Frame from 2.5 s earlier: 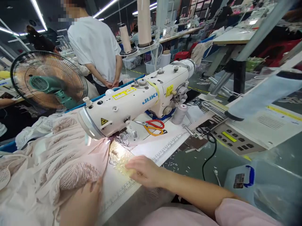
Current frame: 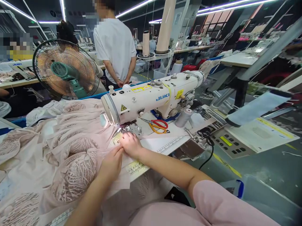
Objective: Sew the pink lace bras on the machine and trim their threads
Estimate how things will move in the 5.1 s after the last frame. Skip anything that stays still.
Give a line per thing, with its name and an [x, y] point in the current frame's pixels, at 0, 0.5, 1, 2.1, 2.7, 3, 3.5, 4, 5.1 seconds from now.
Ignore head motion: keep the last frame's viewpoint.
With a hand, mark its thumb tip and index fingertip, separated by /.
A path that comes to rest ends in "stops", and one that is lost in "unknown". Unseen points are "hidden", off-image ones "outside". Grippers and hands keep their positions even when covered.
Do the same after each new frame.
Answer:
pink lace bra: [78, 176] [82, 166] [80, 165] [83, 154] [83, 152] [83, 153] [80, 154] [78, 151] [93, 185]
left hand: [119, 156]/[122, 150] [123, 145]/[120, 138] [124, 142]/[120, 137] [121, 147]/[124, 142] [120, 146]/[122, 141] [120, 144]/[122, 140] [120, 144]/[122, 140] [117, 138]/[118, 135] [70, 165]/[70, 162]
right hand: [122, 143]/[122, 143] [137, 159]/[133, 154] [136, 161]/[132, 152] [130, 156]/[127, 151] [130, 155]/[128, 151] [130, 155]/[129, 151] [131, 155]/[129, 151] [130, 155]/[129, 151] [143, 149]/[140, 147]

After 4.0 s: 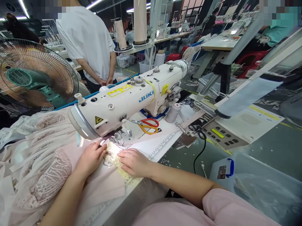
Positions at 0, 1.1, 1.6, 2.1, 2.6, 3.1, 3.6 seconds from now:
pink lace bra: [56, 179] outside [75, 205] [91, 187] [87, 200] [88, 200] [90, 198]
left hand: [105, 150]/[106, 145] [37, 210]/[42, 200] [53, 174]/[50, 182] [101, 134]/[98, 134] [108, 158]/[109, 148] [107, 155]/[109, 146] [108, 154]/[111, 151]
right hand: [122, 167]/[120, 162] [130, 165]/[127, 163] [113, 162]/[113, 159] [106, 168]/[105, 155] [111, 167]/[109, 157] [118, 168]/[115, 161] [117, 170]/[113, 159]

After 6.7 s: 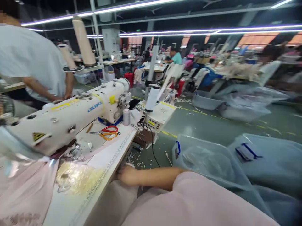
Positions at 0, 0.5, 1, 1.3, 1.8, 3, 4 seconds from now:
pink lace bra: [116, 201] [104, 214] outside outside outside outside outside
right hand: [122, 182]/[121, 182] [111, 169]/[115, 170] [81, 176]/[81, 179] [73, 174]/[74, 174] [89, 188]/[84, 187] [91, 191]/[82, 183] [78, 197]/[73, 187]

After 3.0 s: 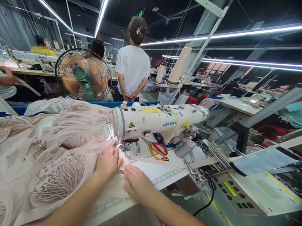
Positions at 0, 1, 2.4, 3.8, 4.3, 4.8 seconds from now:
pink lace bra: [60, 176] [65, 168] [65, 163] hidden [82, 183] [78, 186]
left hand: [120, 158]/[118, 150] [112, 167]/[118, 164] [114, 160]/[116, 154] unknown
right hand: [124, 187]/[122, 172] [116, 182]/[116, 168] [120, 185]/[119, 173] [124, 180]/[121, 181] [127, 170]/[128, 163] [112, 181]/[117, 173]

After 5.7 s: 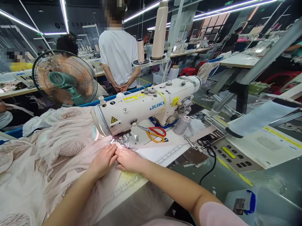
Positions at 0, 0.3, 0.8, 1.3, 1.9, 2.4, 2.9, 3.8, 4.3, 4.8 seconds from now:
pink lace bra: [83, 187] [82, 186] [81, 183] [80, 176] [73, 176] [69, 178] [73, 172] [68, 140] stops
pink lace bra: hidden hidden hidden hidden hidden hidden [140, 209] [135, 216] [119, 210] [70, 182]
left hand: [115, 156]/[117, 148] [116, 154]/[117, 146] [117, 151]/[117, 145] [119, 160]/[121, 154] [112, 154]/[119, 149] [105, 164]/[105, 163] [86, 184]/[91, 172] [104, 223]/[108, 200] [80, 223]/[94, 201] [50, 190]/[51, 182]
right hand: [115, 168]/[114, 157] [125, 170]/[122, 161] [125, 170]/[123, 160] [124, 169]/[122, 156] [124, 170]/[122, 157] [126, 170]/[123, 163] unknown

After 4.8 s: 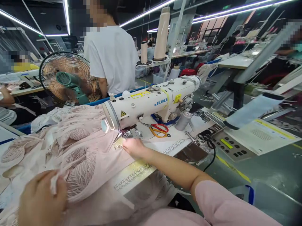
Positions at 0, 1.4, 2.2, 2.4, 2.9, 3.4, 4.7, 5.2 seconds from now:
pink lace bra: [83, 171] [80, 167] [78, 165] [77, 163] [76, 163] [75, 161] hidden [100, 183]
left hand: [66, 177]/[66, 170] [124, 144]/[121, 139] [117, 156]/[126, 150] [115, 153]/[123, 147] [112, 153]/[124, 147] [111, 147]/[121, 143] unknown
right hand: [124, 148]/[126, 150] [134, 170]/[130, 162] [131, 164]/[127, 158] stops

